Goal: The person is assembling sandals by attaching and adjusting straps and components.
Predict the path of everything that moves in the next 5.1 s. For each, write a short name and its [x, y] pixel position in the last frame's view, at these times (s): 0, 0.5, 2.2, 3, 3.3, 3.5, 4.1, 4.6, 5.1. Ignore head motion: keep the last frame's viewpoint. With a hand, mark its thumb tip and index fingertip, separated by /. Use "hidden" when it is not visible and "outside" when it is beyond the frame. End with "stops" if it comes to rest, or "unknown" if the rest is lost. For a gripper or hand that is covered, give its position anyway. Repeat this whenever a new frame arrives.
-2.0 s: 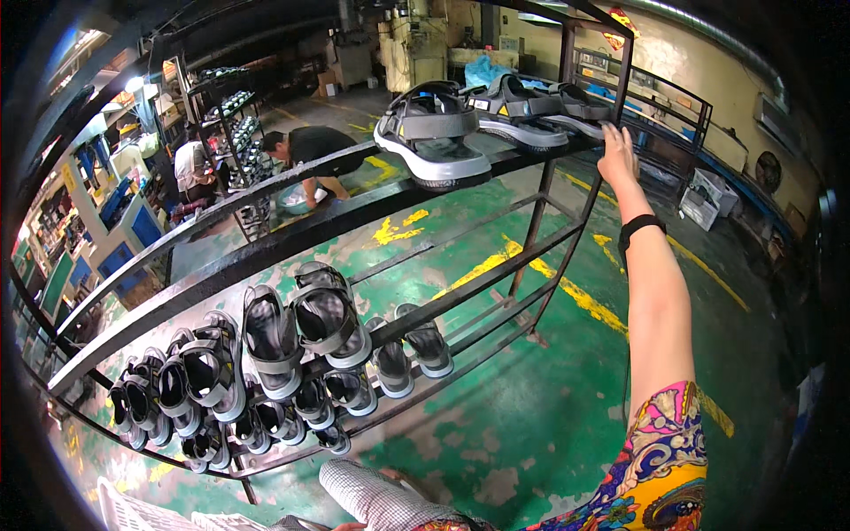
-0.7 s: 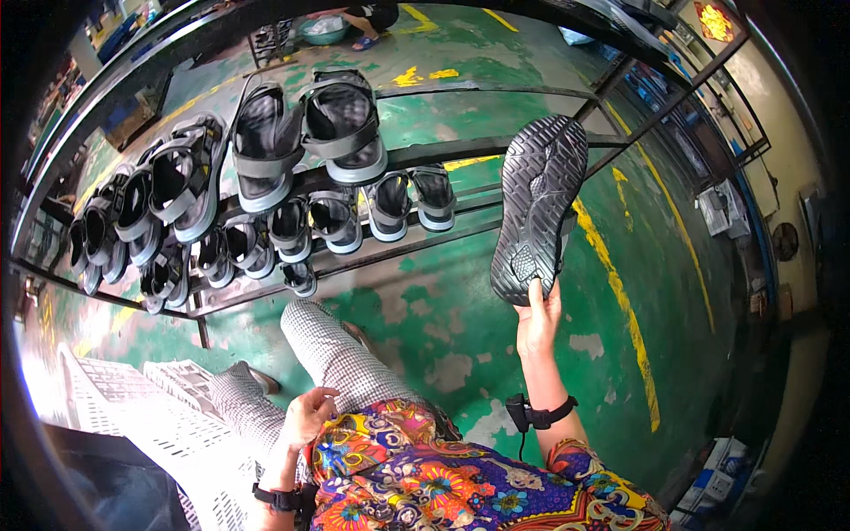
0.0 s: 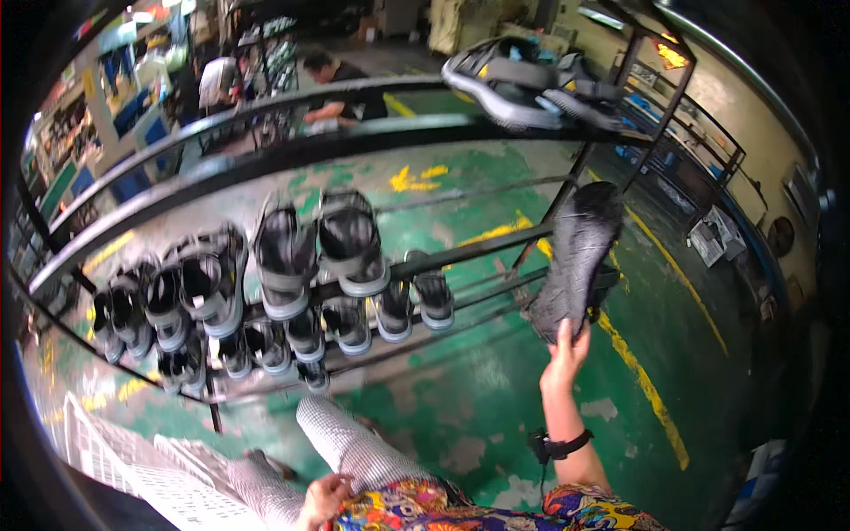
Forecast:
black and grey strap sandal: [576, 263] [633, 94] hidden hidden hidden hidden hidden hidden hidden
black and grey strap sandal: hidden hidden outside outside outside [167, 493] [301, 449] [289, 461] [291, 471]
left hand: [347, 485]/[351, 480] [341, 473]/[350, 467] outside outside outside outside [270, 500]/[268, 487] outside/[337, 526] [283, 506]/[276, 498]
right hand: [570, 320]/[580, 309] [640, 142]/[649, 125] [490, 390]/[493, 379] [273, 487]/[265, 480] outside/[204, 522] outside/[222, 516] [342, 490]/[320, 471] [344, 475]/[342, 460] [350, 500]/[332, 483]

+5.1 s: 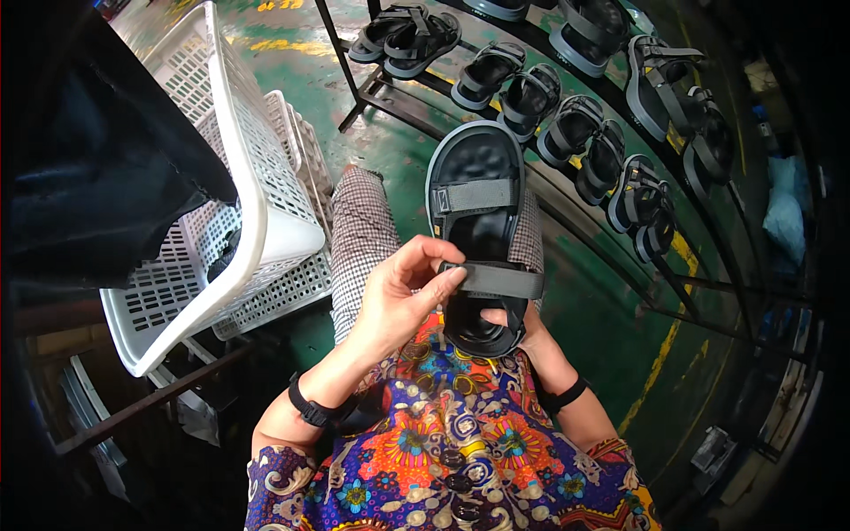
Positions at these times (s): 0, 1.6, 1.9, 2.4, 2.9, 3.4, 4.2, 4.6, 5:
black and grey strap sandal: [481, 239] [512, 212] [516, 220] [555, 195] hidden hidden hidden hidden hidden
black and grey strap sandal: [224, 256] [224, 256] [224, 256] [224, 256] [224, 256] [224, 256] [224, 256] [229, 263] [257, 256]
left hand: [462, 277]/[458, 258] [418, 276]/[426, 274] [428, 301]/[433, 292] [424, 295]/[428, 288] [471, 272]/[481, 264] [431, 272]/[439, 255] [209, 224]/[217, 219] [274, 253]/[283, 243] [244, 260]/[249, 258]
right hand: [482, 314]/[474, 280] [522, 276]/[489, 257] [523, 281]/[493, 261] [600, 220]/[567, 181] unknown

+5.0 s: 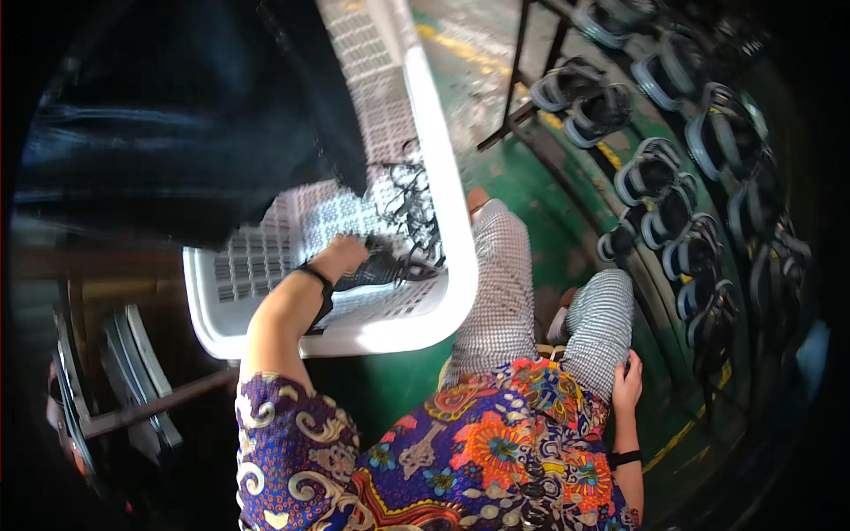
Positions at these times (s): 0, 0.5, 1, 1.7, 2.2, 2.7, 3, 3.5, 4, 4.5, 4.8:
black and grey strap sandal: [375, 267] [356, 270] [345, 259] [623, 335] [651, 339] [628, 384] [670, 386] [654, 398] [632, 386] [676, 384] [670, 391]
left hand: [355, 263]/[360, 260] [376, 270]/[384, 263] [331, 258]/[327, 233] [541, 368]/[578, 357] [567, 406]/[587, 405] [600, 384]/[590, 388] [549, 375]/[538, 380] [562, 372]/[567, 352] [602, 384]/[616, 373] [555, 359]/[563, 355] [560, 379]/[565, 375]
right hand: [621, 365]/[631, 357] [605, 378]/[611, 379] [606, 366]/[618, 362] [597, 360]/[584, 322] [620, 399]/[625, 356] [617, 394]/[603, 366] [651, 382]/[634, 357] [641, 388]/[640, 364] [618, 388]/[623, 359] [639, 385]/[619, 361] [624, 388]/[618, 362]

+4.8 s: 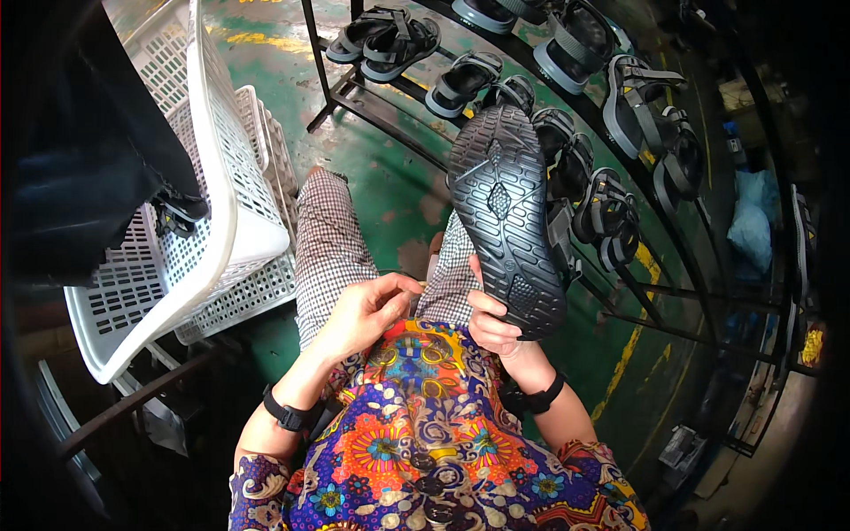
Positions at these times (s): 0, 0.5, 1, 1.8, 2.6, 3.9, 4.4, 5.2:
black and grey strap sandal: [507, 223] [523, 217] [675, 245] hidden hidden [712, 243] stops
black and grey strap sandal: [179, 214] [179, 214] [179, 214] [179, 214] [179, 223] [458, 194] [458, 246] [487, 256]
left hand: [406, 295]/[414, 292] [410, 297]/[417, 291] [391, 294]/[398, 292] [162, 216]/[173, 208] [200, 213]/[176, 212] [459, 340]/[496, 313] [450, 252]/[452, 229] [400, 253]/[413, 234]
right hand: [496, 285]/[470, 254] [517, 277]/[483, 254] [656, 285]/[657, 267] [691, 297]/[709, 278] [564, 315]/[563, 314] [482, 271]/[436, 247] [472, 320]/[451, 283] [509, 321]/[483, 285]

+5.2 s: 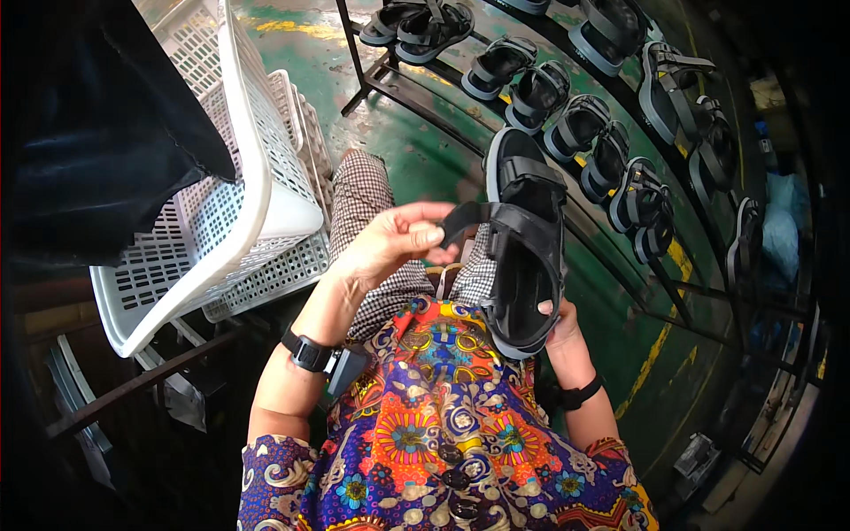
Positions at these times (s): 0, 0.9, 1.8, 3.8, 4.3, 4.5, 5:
black and grey strap sandal: [523, 242] [448, 254] [448, 245] [451, 249] [451, 247] [448, 247] [544, 209]
left hand: [437, 231]/[450, 214] [402, 249]/[408, 241] [446, 250]/[454, 223] [422, 190]/[434, 185] [410, 194]/[412, 178] [404, 210]/[402, 187] [423, 303]/[443, 282]
right hand: [543, 308]/[518, 271] [491, 279]/[477, 282] [455, 235]/[464, 236] [437, 318]/[452, 282] [520, 305]/[524, 274] [475, 288]/[492, 266] [551, 254]/[509, 243]

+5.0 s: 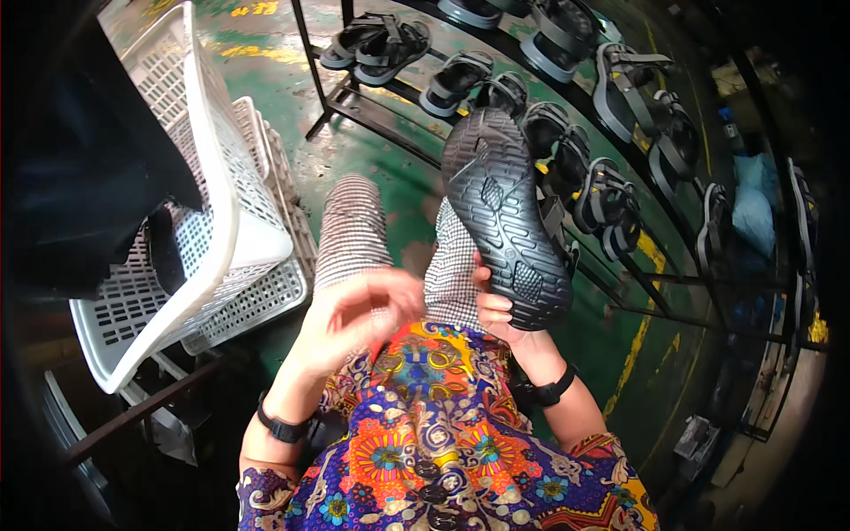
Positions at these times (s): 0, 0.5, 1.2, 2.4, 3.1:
black and grey strap sandal: [507, 219] [534, 220] [729, 257] hidden hidden
left hand: [390, 323]/[408, 300] outside [635, 468]/[661, 431] [600, 207]/[605, 199] [522, 178]/[520, 176]
right hand: [518, 263]/[475, 256] [542, 268]/[500, 257] [710, 292]/[708, 248] unknown

